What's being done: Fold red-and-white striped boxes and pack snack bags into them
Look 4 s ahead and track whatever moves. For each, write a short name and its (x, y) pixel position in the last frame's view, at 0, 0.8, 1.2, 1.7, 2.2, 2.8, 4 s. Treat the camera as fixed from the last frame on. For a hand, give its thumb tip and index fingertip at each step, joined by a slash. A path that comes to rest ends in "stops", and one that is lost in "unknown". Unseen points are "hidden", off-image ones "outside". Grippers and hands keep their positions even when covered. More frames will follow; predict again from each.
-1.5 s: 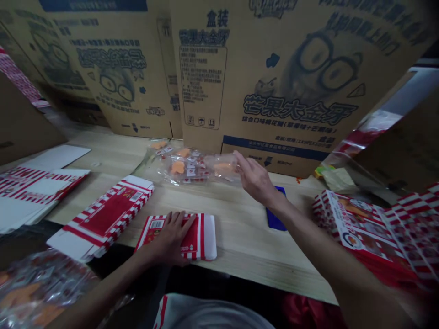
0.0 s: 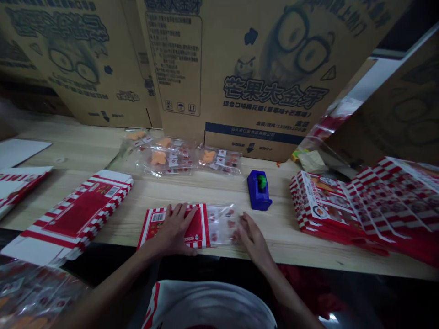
red-and-white striped box: (175, 228) (215, 253) (216, 267) (215, 271) (215, 273) (216, 276) (220, 270)
left hand: (192, 254)/(196, 210) (203, 229)/(198, 205) (207, 234)/(204, 233) (204, 231)/(205, 229) (205, 228)/(205, 230) (208, 235)/(210, 232) (215, 228)/(212, 233)
right hand: (237, 228)/(239, 213) (231, 219)/(237, 211) (232, 230)/(231, 235) (230, 230)/(229, 231) (229, 227)/(230, 226) (234, 235)/(234, 239) (266, 208)/(264, 213)

